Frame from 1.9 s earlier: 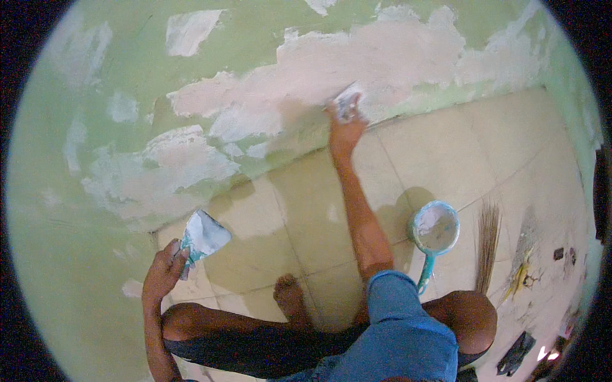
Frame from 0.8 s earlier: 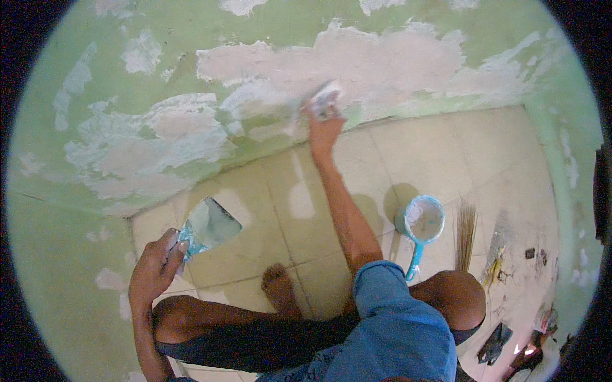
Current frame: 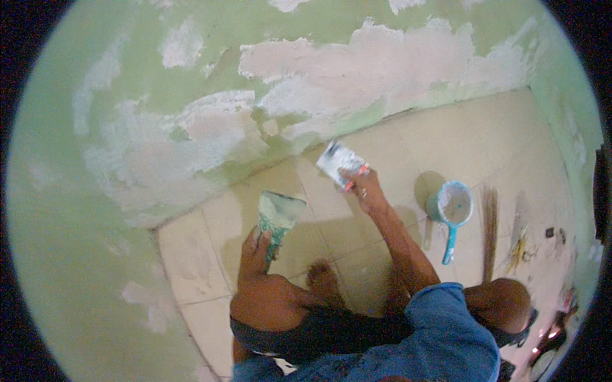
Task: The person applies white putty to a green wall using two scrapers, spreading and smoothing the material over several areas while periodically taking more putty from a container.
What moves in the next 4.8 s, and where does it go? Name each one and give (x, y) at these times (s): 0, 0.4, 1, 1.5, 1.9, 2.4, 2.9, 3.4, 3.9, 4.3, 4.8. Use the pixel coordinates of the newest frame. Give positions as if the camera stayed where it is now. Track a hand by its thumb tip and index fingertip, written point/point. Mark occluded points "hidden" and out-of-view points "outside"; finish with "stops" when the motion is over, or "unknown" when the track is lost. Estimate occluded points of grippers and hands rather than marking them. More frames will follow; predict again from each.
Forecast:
putty knife with teal handle: (277, 220) (245, 246) (249, 258) (283, 232) (350, 217) (358, 193) (380, 189) (391, 203) (440, 159) (432, 184) (428, 187)
rectangular metal scraper with red edge: (341, 165) (344, 94) (310, 97) (339, 145) (477, 207) (439, 248) (435, 216) (441, 176) (433, 193) (485, 176) (457, 158)
left hand: (267, 232)/(272, 234) (239, 255)/(246, 256) (245, 266)/(252, 267) (297, 244)/(287, 234) (353, 232)/(350, 224) (366, 206)/(362, 199) (386, 206)/(378, 198) (400, 221)/(393, 216) (451, 179)/(439, 175) (435, 203)/(433, 199) (436, 200)/(428, 197)
right hand: (343, 171)/(342, 169) (332, 106)/(345, 99) (291, 118)/(314, 96) (343, 150)/(346, 149) (491, 213)/(483, 201) (447, 244)/(443, 246) (443, 214)/(438, 214) (456, 175)/(447, 173) (440, 197)/(435, 194) (492, 177)/(485, 175) (458, 159)/(455, 153)

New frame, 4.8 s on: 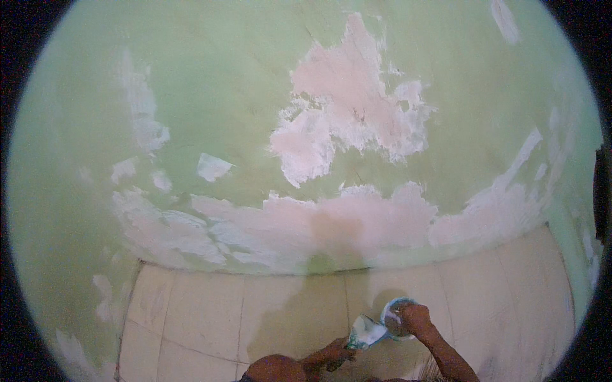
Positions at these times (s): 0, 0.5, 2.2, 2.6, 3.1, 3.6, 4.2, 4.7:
putty knife with teal handle: (361, 337) (358, 336) (364, 291) (370, 300) (359, 286) (313, 263) (356, 301) (349, 292)
rectangular metal scraper with red edge: (400, 315) (392, 319) (435, 242) (429, 265) (454, 250) (446, 232) outside (356, 20)
left hand: (361, 350)/(361, 345) (360, 349)/(358, 343) (361, 293)/(360, 299) (377, 302)/(377, 298) (351, 296)/(356, 288) (311, 284)/(321, 279) (339, 324)/(339, 316) (330, 313)/(331, 303)
right hand: (400, 316)/(400, 310) (388, 322)/(396, 319) (445, 251)/(445, 234) (440, 274)/(432, 269) (462, 268)/(461, 251) (458, 250)/(449, 233) (382, 28)/outside (384, 35)/outside

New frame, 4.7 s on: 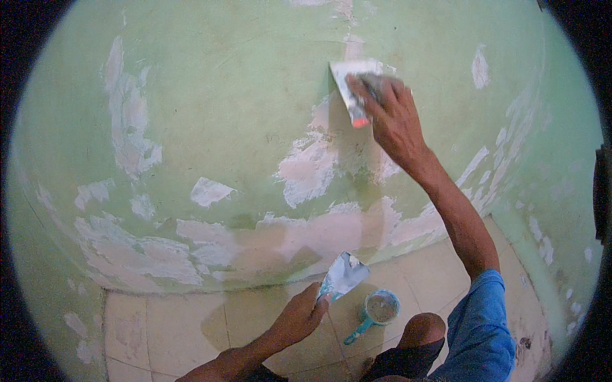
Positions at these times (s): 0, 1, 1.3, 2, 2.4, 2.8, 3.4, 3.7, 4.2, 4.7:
putty knife with teal handle: (338, 282) (339, 283) (335, 283) (335, 279) (337, 281) (332, 281) (293, 267) (297, 264) (320, 275) (332, 281)
rectangular metal scraper with red edge: (358, 92) (351, 76) (366, 109) (345, 60) (332, 110) (282, 102) (384, 193) (345, 250) (365, 58) (362, 49)
left hand: (328, 299)/(324, 293) (328, 298)/(323, 293) (326, 300)/(321, 295) (329, 298)/(324, 295) (329, 299)/(326, 292) (329, 299)/(326, 294) (288, 284)/(292, 280) (296, 283)/(290, 259) (311, 295)/(313, 270) (321, 299)/(327, 277)
right hand: (373, 104)/(354, 73) (359, 102)/(345, 66) (383, 119)/(369, 88) (363, 80)/(342, 41) (347, 117)/(327, 79) (307, 107)/(276, 72) (385, 211)/(382, 197) (348, 266)/(342, 255) (374, 81)/(371, 38) (378, 77)/(366, 35)

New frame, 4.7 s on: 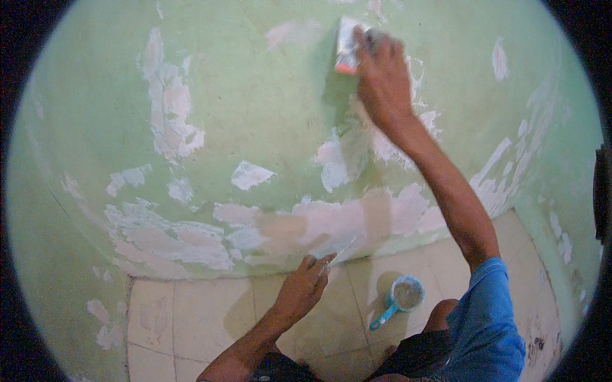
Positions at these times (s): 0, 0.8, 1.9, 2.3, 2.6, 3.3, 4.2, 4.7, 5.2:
rectangular metal scraper with red edge: (354, 46) (347, 44) (281, 51) (296, 45) (326, 91) (376, 76) (391, 89) (361, 123) (390, 210)
left hand: (324, 274)/(330, 254) (328, 278)/(334, 257) (333, 277)/(334, 261) (338, 278)/(341, 261) (328, 280)/(332, 263) (332, 280)/(338, 261) (331, 280)/(333, 266) (325, 276)/(323, 261) (333, 256)/(337, 264)
right hand: (372, 70)/(356, 32) (359, 64)/(353, 27) (301, 62)/(272, 43) (319, 59)/(291, 33) (343, 98)/(326, 70) (387, 92)/(373, 58) (408, 100)/(386, 74) (382, 130)/(361, 105) (399, 219)/(388, 197)

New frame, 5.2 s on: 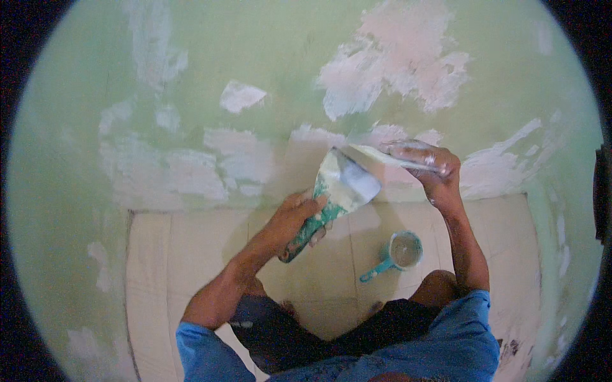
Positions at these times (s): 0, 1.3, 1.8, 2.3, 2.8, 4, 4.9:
putty knife with teal handle: (335, 196) (330, 204) (329, 207) (332, 207) (339, 207) (326, 210) (330, 211)
rectangular metal scraper with red edge: (397, 159) (490, 15) (486, 1) outside outside (460, 53) (439, 66)
left hand: (327, 198)/(331, 207) (313, 225)/(324, 198) (317, 226)/(327, 201) (318, 226)/(328, 203) (322, 226)/(331, 203) (314, 226)/(324, 204) (313, 229)/(323, 207)
right hand: (405, 171)/(397, 144) (491, 36)/(499, 7) (483, 24)/outside (482, 15)/outside (484, 8)/outside (464, 67)/(463, 33) (451, 77)/(444, 44)

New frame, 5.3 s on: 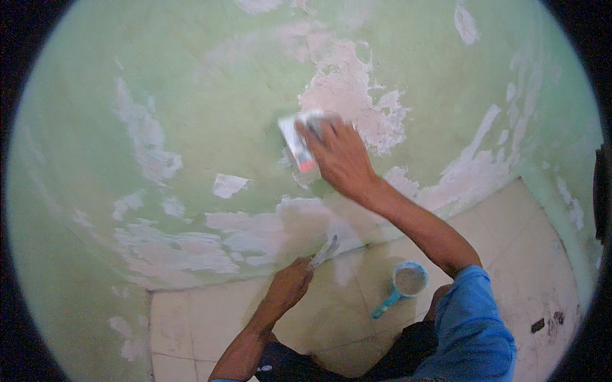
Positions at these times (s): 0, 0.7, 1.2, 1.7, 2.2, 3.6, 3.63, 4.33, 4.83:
putty knife with teal handle: (321, 255) (320, 253) (315, 244) (324, 258) (325, 259) (324, 265) stops
rectangular metal scraper with red edge: (303, 138) (366, 213) (358, 223) (343, 79) (350, 75) (347, 127) (348, 136) (386, 102) (369, 92)
left hand: (312, 272)/(313, 255) (308, 252)/(317, 258) (311, 269)/(310, 243) (316, 278)/(320, 252) (315, 278)/(320, 253) (313, 282)/(319, 260) stops
right hand: (329, 148)/(309, 119) (376, 221)/(361, 214) (373, 219)/(362, 217) (360, 105)/(343, 75) (362, 100)/(352, 61) (361, 137)/(340, 112) (363, 144)/(340, 122) (397, 116)/(383, 86) (388, 102)/(363, 86)

